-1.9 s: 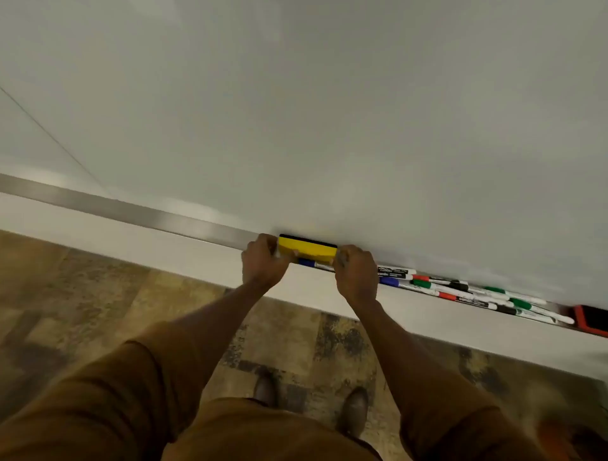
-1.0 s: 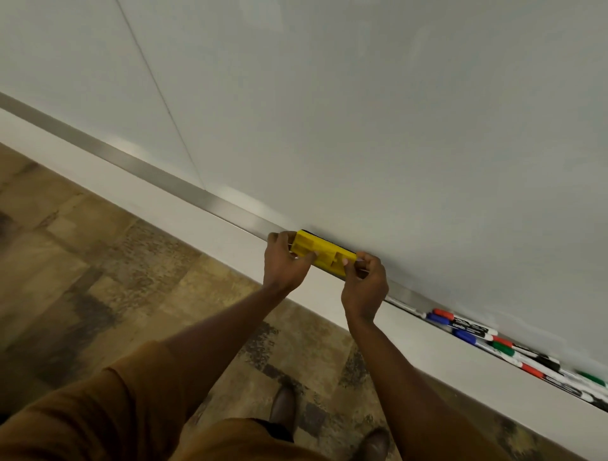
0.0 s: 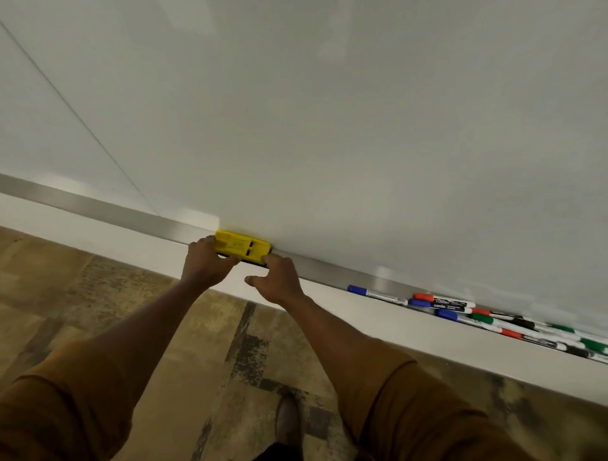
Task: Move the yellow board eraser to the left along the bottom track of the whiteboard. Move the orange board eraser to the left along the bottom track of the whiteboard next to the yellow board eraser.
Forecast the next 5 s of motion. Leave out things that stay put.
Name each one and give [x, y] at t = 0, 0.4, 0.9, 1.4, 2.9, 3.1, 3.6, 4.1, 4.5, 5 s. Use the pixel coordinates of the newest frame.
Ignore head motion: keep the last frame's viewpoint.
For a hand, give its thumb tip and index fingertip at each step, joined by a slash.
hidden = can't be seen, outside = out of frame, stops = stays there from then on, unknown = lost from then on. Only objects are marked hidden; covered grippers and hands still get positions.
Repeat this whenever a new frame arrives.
orange board eraser: outside outside outside outside outside [581, 337] [453, 309] [344, 288] [312, 272] [310, 266]
left hand: [239, 259]/[221, 250] [267, 269]/[254, 255] [435, 312]/[434, 316] outside outside outside/[586, 323] [484, 329]/[436, 301] [342, 281]/[316, 275] [310, 269]/[294, 262] [310, 274]/[296, 262]
right hand: [245, 277]/[261, 268] [307, 285]/[307, 269] [493, 330]/[492, 325] outside outside outside [503, 323]/[508, 304] [371, 301]/[372, 280] [335, 274]/[336, 265] [325, 277]/[338, 264]

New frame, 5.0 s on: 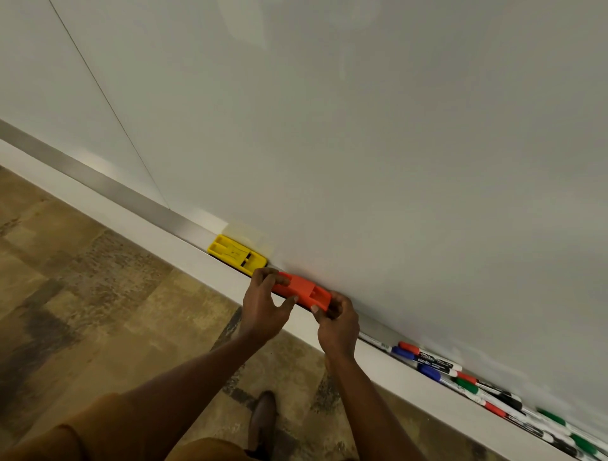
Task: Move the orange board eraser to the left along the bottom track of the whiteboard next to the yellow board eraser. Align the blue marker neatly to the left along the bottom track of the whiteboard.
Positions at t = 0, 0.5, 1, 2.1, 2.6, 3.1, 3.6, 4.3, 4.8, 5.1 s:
blue marker with grey barrel: [371, 340] [371, 340] [371, 340] [371, 340] [371, 340] [371, 340] [371, 340] [371, 340] [353, 332] [344, 328]
blue marker with black label: [420, 360] [420, 360] [420, 360] [420, 360] [430, 361] [425, 354] [363, 322] [354, 326] [353, 327] [348, 324]
blue marker with white barrel: [447, 383] [447, 383] [447, 383] [447, 383] [447, 383] [447, 383] [447, 383] [429, 367] [397, 328] [373, 320]
left hand: [297, 300]/[286, 284] [287, 304]/[288, 282] [281, 319]/[280, 287] [408, 354]/[407, 347] [408, 360]/[413, 350] [409, 350]/[415, 340] [355, 320]/[357, 319] [349, 320]/[354, 317] [355, 351]/[357, 338] [367, 389]/[362, 344]
right hand: [311, 306]/[328, 295] [313, 307]/[323, 298] [314, 306]/[314, 304] [456, 399]/[454, 386] [459, 398]/[450, 382] [456, 397]/[451, 379] [454, 393]/[444, 373] [444, 388]/[440, 368] [403, 342]/[403, 330] [378, 338]/[381, 325]

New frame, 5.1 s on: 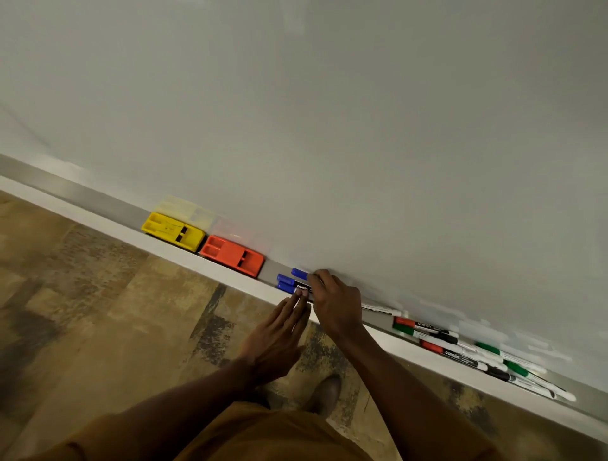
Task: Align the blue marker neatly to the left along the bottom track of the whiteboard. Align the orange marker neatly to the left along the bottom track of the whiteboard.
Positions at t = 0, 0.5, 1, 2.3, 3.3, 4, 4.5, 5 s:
blue marker with white barrel: [310, 278] [293, 275] [293, 275] [307, 281] stops
orange marker with black label: [375, 308] [375, 308] [375, 308] [391, 312] [387, 324] [378, 325] [372, 322] [364, 319]
green-capped marker: [424, 337] [424, 337] [424, 337] [424, 337] [482, 350] [592, 397] [587, 398] [593, 402]
left hand: [307, 343]/[302, 302] [299, 347]/[297, 305] [295, 343]/[291, 308] [350, 327]/[362, 313] [360, 328]/[371, 321] [354, 332]/[364, 325] [376, 331]/[386, 324] [393, 333]/[404, 327]
right hand: [315, 294]/[316, 282] [300, 298]/[305, 284] [298, 294]/[301, 285] [442, 360]/[449, 349] [511, 385]/[508, 365] outside [600, 424]/[602, 403] [481, 374]/[482, 362]

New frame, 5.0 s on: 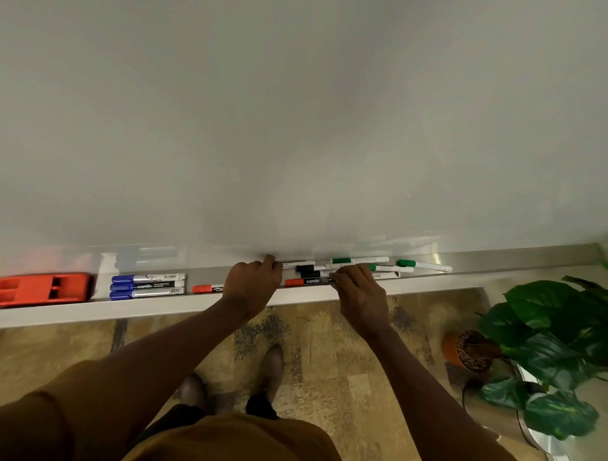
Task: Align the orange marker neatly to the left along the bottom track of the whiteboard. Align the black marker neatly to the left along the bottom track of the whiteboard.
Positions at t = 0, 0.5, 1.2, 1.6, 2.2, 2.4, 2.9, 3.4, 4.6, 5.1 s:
orange marker with white barrel: [287, 265] [284, 267] [236, 276] [232, 279] [230, 281] [217, 282] [223, 281] stops
orange marker with black label: [314, 280] [313, 281] [310, 281] [293, 281] [263, 268] [229, 266] [209, 274] [209, 274] [225, 273] [225, 273]
black-capped marker: [324, 274] [324, 274] [324, 274] [324, 274] [324, 274] [324, 274] [324, 274] [324, 274] [323, 269] [309, 268]
left hand: [254, 287]/[262, 277] [253, 285]/[259, 280] [204, 283]/[212, 278] [197, 288]/[206, 280] [219, 312]/[220, 284] [224, 317]/[222, 292] [225, 325]/[223, 298] [224, 325]/[219, 316] [295, 289]/[302, 278] [284, 274]/[288, 269]
right hand: [338, 286]/[335, 275] [330, 285]/[330, 277] [327, 284]/[320, 277] [299, 288]/[290, 281] [257, 273]/[254, 267] [229, 280]/[224, 266] [226, 290]/[218, 281] [230, 285]/[222, 282] [339, 280]/[330, 267] [321, 275]/[323, 269]

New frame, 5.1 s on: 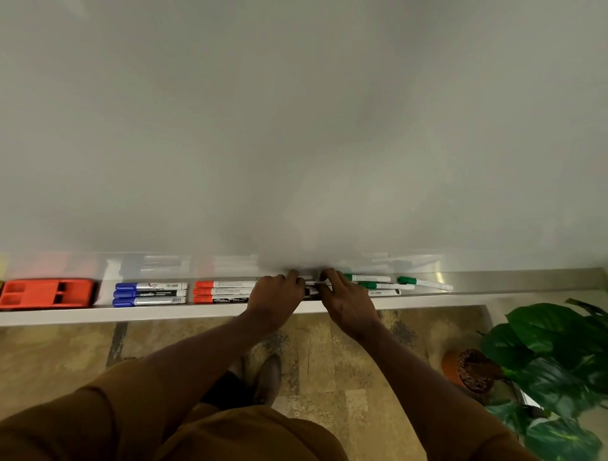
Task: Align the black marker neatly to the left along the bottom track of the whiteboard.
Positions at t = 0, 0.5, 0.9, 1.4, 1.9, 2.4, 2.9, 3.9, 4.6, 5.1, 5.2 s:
black-capped marker: [310, 283] [302, 284] [299, 290] [305, 294] [296, 296] [290, 295] [293, 295] [289, 292] [275, 292] stops
black-capped marker: [324, 278] [321, 281] [332, 292] [322, 282] [305, 285] [291, 287] [276, 285] stops
black-capped marker: [380, 293] [380, 293] [380, 293] [380, 293] [380, 293] [380, 293] [352, 287] [304, 281] [279, 281] stops
left hand: [284, 288]/[289, 282] [263, 315]/[273, 302] [266, 302]/[277, 293] [280, 333]/[285, 305] [280, 333]/[282, 306] [275, 346]/[271, 329] [281, 350]/[274, 337] [291, 353]/[283, 328] [298, 351]/[280, 308] [295, 353]/[280, 313] [298, 354]/[281, 314]
right hand: [321, 291]/[324, 284] [319, 293]/[320, 283] [337, 296]/[338, 288] [329, 287]/[325, 279] [317, 295]/[305, 288] [310, 295]/[294, 288] [355, 295]/[349, 289] [315, 287]/[308, 278] [288, 291]/[286, 281] [287, 299]/[283, 289] [290, 293]/[285, 287]

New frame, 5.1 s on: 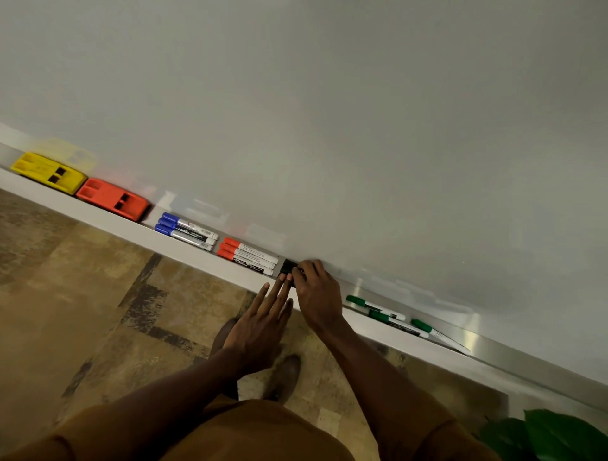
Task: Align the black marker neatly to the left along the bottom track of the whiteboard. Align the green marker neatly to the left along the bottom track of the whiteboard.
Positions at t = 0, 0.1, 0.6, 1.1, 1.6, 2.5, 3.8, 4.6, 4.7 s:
black-capped marker: [296, 265] [296, 267] [313, 274] stops
green-capped marker: [440, 336] [440, 336] [429, 320] [434, 329] [404, 327] [410, 315] [369, 294] stops
green-capped marker: [375, 307] [375, 307] [385, 310] [396, 308] [379, 307] [381, 316] [368, 313] stops
green-capped marker: [398, 323] [398, 323] [398, 323] [398, 323] [391, 321] [396, 309] [367, 302] stops
left hand: [286, 339]/[287, 297] [288, 341]/[288, 297] [354, 320]/[358, 307] [360, 305]/[372, 296] [335, 312]/[350, 305] [366, 342]/[374, 309] [354, 360]/[346, 348] [342, 367]/[342, 353] [342, 367]/[342, 353]
right hand: [298, 285]/[298, 275] [303, 281]/[301, 274] [440, 340]/[430, 321] [450, 349]/[446, 329] [417, 337]/[413, 327] [427, 335]/[420, 315] [385, 310]/[384, 300] [380, 312]/[380, 303] [380, 310]/[380, 304]

